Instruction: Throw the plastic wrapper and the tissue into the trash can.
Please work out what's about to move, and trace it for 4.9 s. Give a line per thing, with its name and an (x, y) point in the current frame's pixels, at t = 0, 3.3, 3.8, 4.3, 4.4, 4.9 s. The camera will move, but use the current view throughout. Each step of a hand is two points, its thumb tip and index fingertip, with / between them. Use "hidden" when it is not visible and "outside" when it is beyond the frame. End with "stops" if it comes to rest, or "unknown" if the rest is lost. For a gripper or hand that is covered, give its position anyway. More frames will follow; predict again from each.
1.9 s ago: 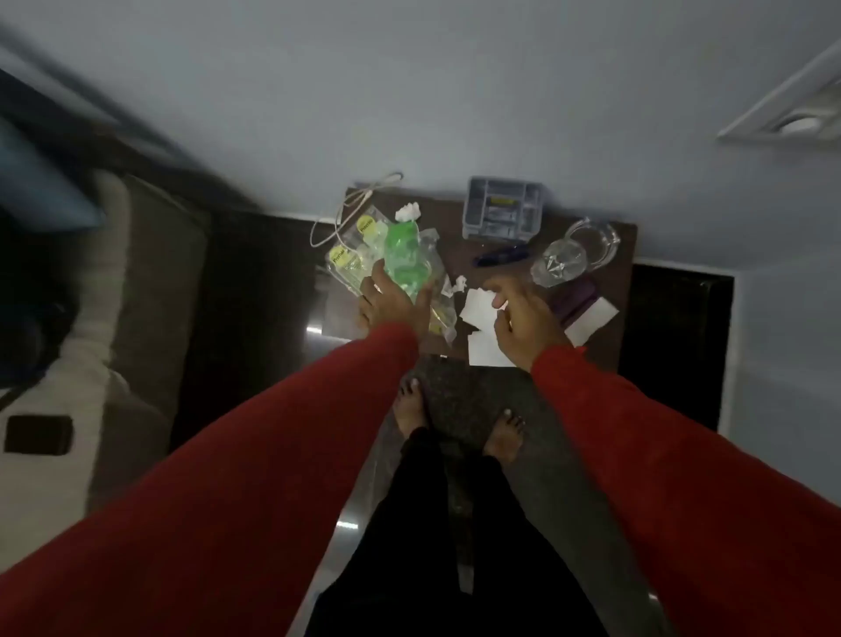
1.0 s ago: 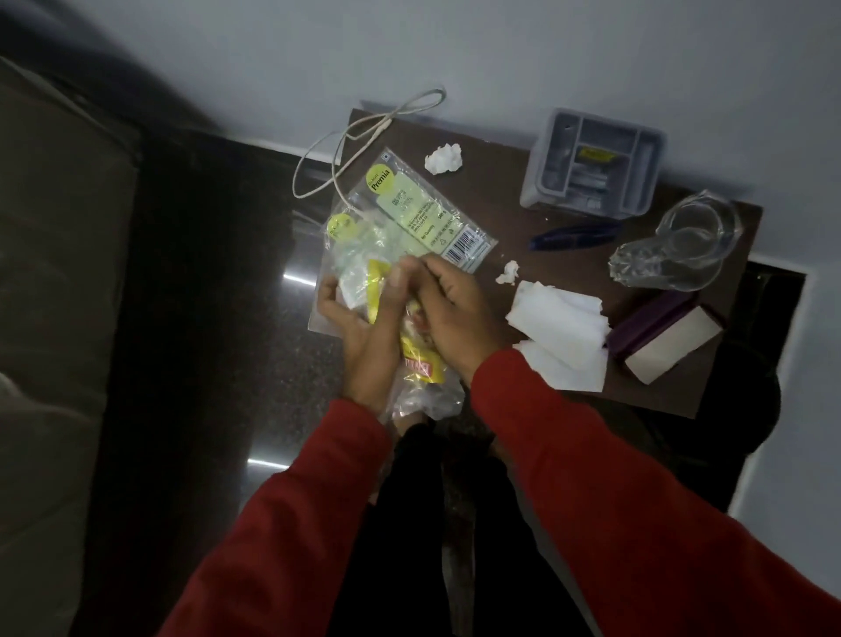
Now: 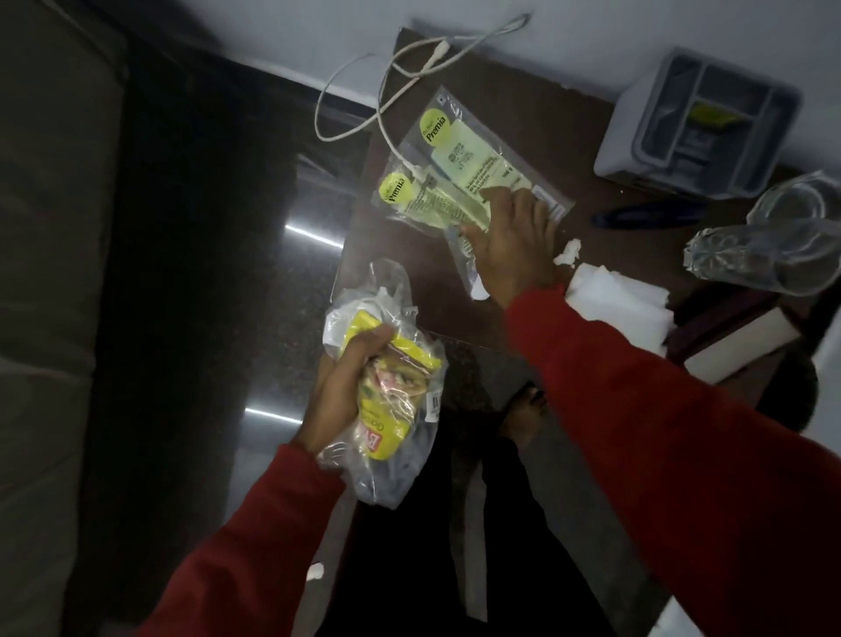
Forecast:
crumpled yellow and clear plastic wrappers: (386, 387) outside (772, 396) (747, 393) stops
flat plastic packet with green label: (480, 160) outside (819, 404) (767, 399) (750, 391) (750, 391)
flat plastic packet with green label: (436, 214) (833, 528) (811, 410) (759, 409) (746, 414) (746, 414)
left hand: (402, 333)/(391, 336) outside/(824, 442) (776, 456)/(776, 471) (783, 451)/(776, 466) (812, 460)/(806, 475) (816, 422)/(812, 428)
right hand: (464, 232)/(490, 206) outside (771, 401)/(798, 406) (737, 415)/(761, 398) (768, 430)/(779, 417) (825, 395)/(824, 384)

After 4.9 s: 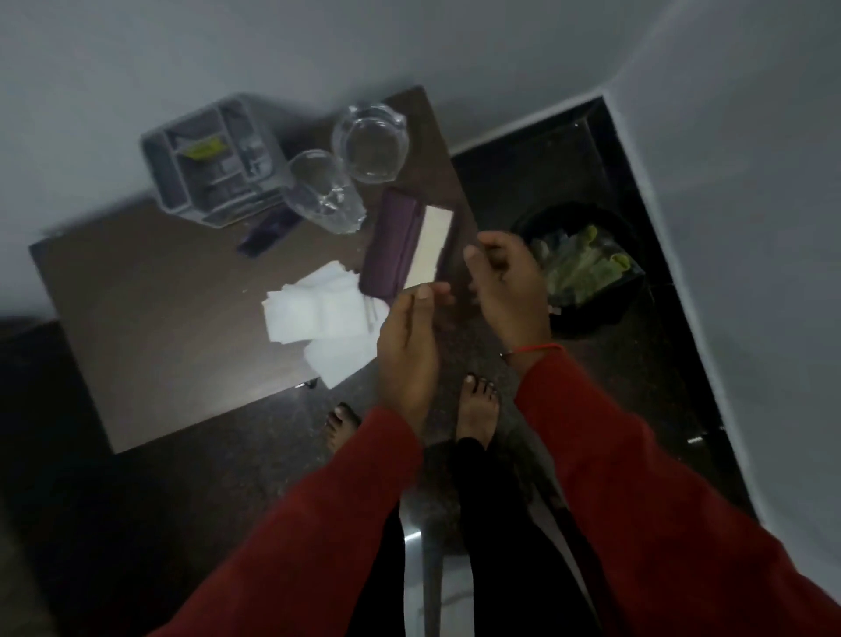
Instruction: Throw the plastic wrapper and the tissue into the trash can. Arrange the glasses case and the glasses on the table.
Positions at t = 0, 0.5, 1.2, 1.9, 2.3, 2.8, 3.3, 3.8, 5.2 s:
purple glasses case: (407, 247) (403, 249) (237, 363) (184, 384) (167, 364) (198, 368) (221, 351) (201, 372) (214, 369)
blue folded glasses: (268, 230) (268, 230) (268, 230) (227, 240) (182, 337) (229, 337) (240, 340) hidden (257, 344)
left hand: (424, 288)/(449, 289) (282, 332)/(314, 326) (193, 336)/(249, 319) (129, 375)/(195, 344) (149, 339)/(190, 325) (165, 351)/(218, 321) (184, 326)/(219, 316) (218, 323)/(208, 332) (199, 352)/(236, 327)
right hand: (468, 250)/(478, 239) (430, 260)/(443, 239) (252, 334)/(255, 316) (231, 249)/(240, 234) (182, 353)/(191, 329) (220, 332)/(218, 307) (236, 315)/(242, 305) (229, 371)/(230, 351) (263, 345)/(276, 313)

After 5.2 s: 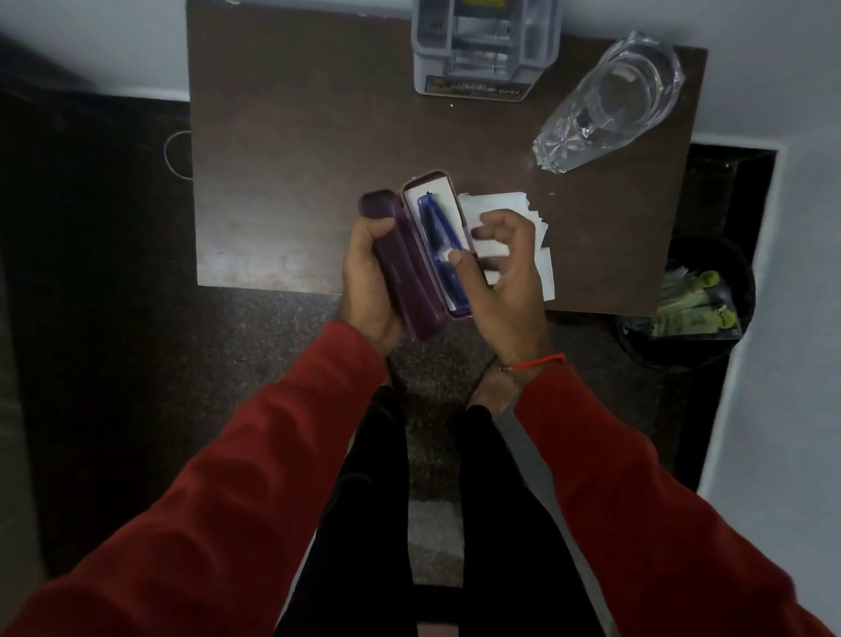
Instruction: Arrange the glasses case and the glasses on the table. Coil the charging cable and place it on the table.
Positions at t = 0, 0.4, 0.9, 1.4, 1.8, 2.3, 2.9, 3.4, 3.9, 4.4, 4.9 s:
purple glasses case: (418, 256) (419, 249) (428, 250) (421, 254) (429, 252) (445, 171) (455, 135) (452, 128) stops
blue folded glasses: (443, 247) (435, 229) (446, 232) hidden hidden hidden hidden hidden hidden hidden hidden
left hand: (391, 227)/(441, 219) (389, 214)/(435, 207) (410, 217)/(451, 221) (416, 204)/(405, 204) (414, 211)/(403, 207) (396, 174)/(400, 184) (398, 151)/(404, 149) (350, 161)/(343, 149) (125, 166)/(137, 160) (220, 193)/(227, 195) (279, 209)/(276, 212)
right hand: (456, 252)/(479, 223) (438, 270)/(462, 250) (454, 259)/(470, 245) (426, 285)/(440, 253) (445, 277)/(452, 249) (492, 184)/(510, 160) (469, 147)/(510, 117) (438, 173)/(454, 106) (187, 163)/(175, 127) (209, 123)/(193, 108) (211, 130)/(189, 121)

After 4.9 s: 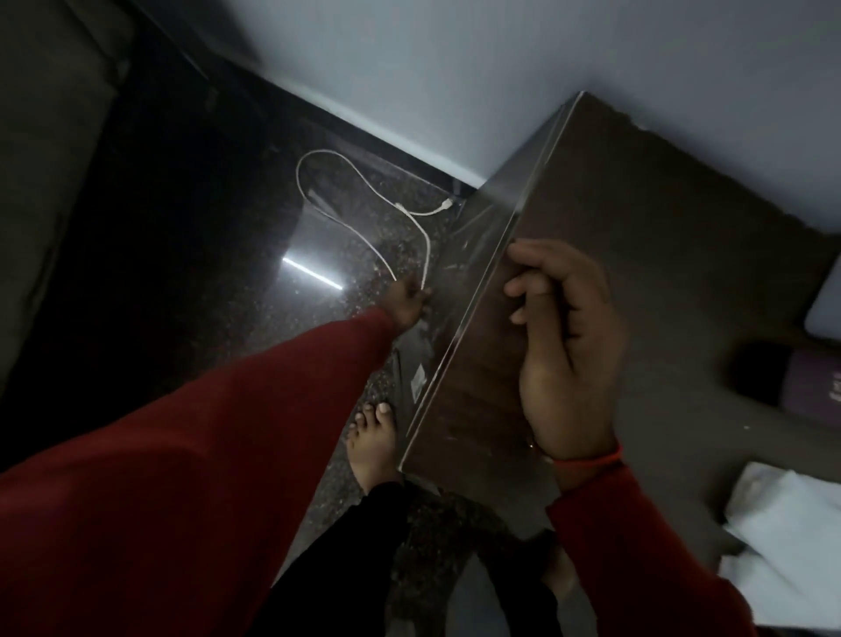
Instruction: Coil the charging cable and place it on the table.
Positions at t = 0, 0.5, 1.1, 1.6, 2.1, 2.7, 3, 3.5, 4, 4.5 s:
white charging cable: (374, 217) (449, 267) hidden hidden hidden hidden hidden hidden hidden hidden
left hand: (426, 296)/(427, 303) (391, 277)/(394, 259) unknown
right hand: (541, 281)/(516, 256) (485, 330)/(492, 205) unknown

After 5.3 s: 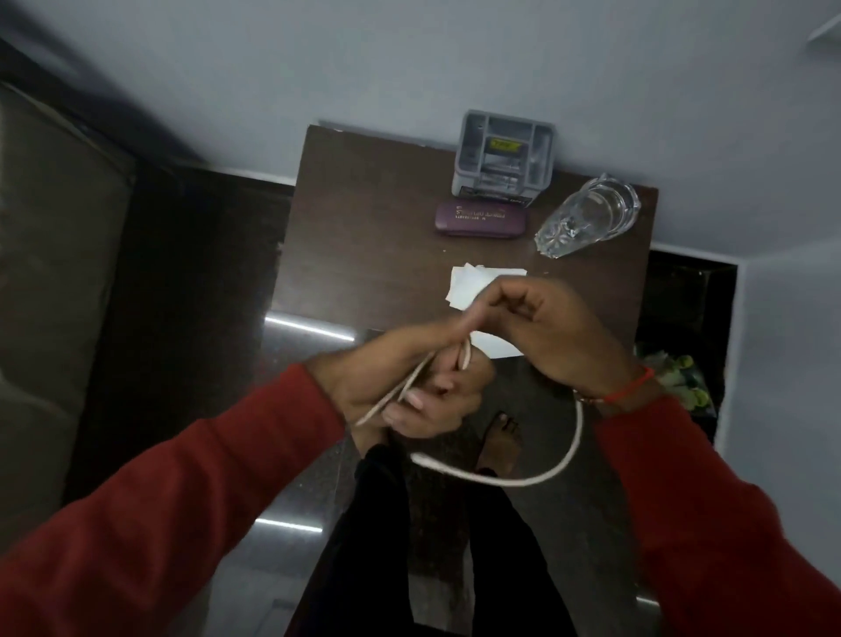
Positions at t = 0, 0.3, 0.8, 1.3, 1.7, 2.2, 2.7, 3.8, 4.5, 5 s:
white charging cable: (440, 368) (400, 313) (430, 385) (437, 376) (439, 356) (445, 363) (449, 368) (466, 341) (464, 346) (451, 335)
left hand: (486, 308)/(440, 382) (397, 186)/(411, 272) (487, 332)/(442, 420) (450, 336)/(421, 394) (430, 332)/(443, 311) (442, 321)/(395, 288) (417, 309)/(415, 319) (418, 326)/(449, 327) (445, 362)/(453, 331) (413, 341)/(431, 320)
right hand: (456, 300)/(465, 317) (414, 379)/(403, 372) (451, 358)/(453, 326) (444, 348)/(427, 349) (454, 334)/(446, 325) (464, 329)/(445, 322) (469, 330)/(450, 340) (497, 321)/(473, 317) (495, 319)/(471, 323) (498, 313)/(471, 307)

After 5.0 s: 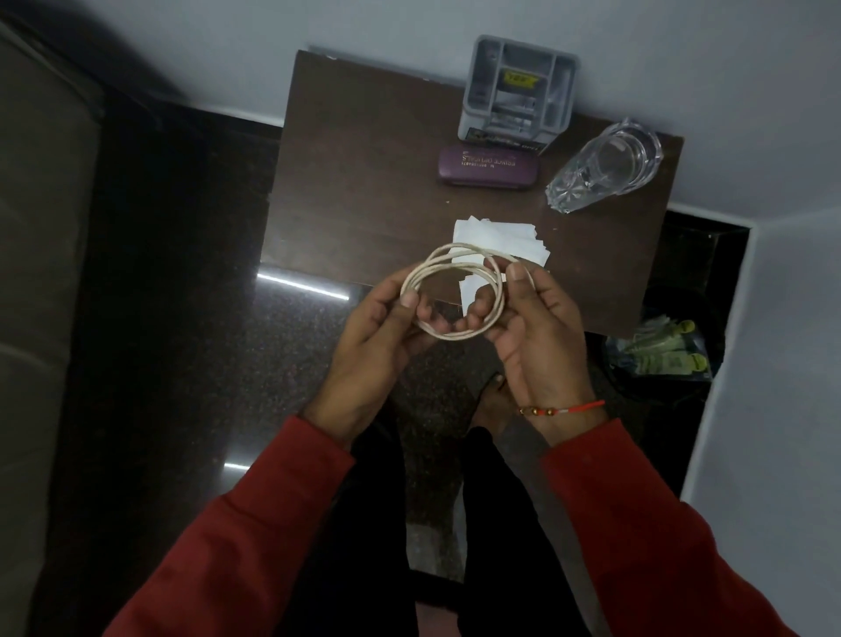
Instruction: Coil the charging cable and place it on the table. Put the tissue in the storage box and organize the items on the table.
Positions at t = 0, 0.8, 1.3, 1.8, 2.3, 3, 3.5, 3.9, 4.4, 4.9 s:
white charging cable: (456, 292) (456, 290) (428, 273) (418, 229) (398, 117) (397, 94) stops
stack of flat white tissues: (499, 256) (499, 256) (499, 256) (499, 256) (499, 256) (499, 256) (499, 256) (525, 258) (531, 229) (506, 191)
left hand: (415, 296)/(435, 274) (419, 279)/(439, 256) (394, 252)/(411, 233) (385, 204)/(389, 180) (365, 112)/(374, 103) (365, 114)/(375, 100) (409, 214)/(419, 197) (495, 263)/(502, 226) (493, 242)/(470, 223) (471, 211)/(461, 195)
right hand: (509, 268)/(480, 260) (492, 288)/(475, 282) (477, 265)/(457, 247) (452, 227)/(448, 213) (427, 112)/(431, 101) (425, 113)/(421, 89) (530, 278)/(550, 256) (507, 290)/(551, 306) (532, 283)/(542, 281) (506, 211)/(506, 201)

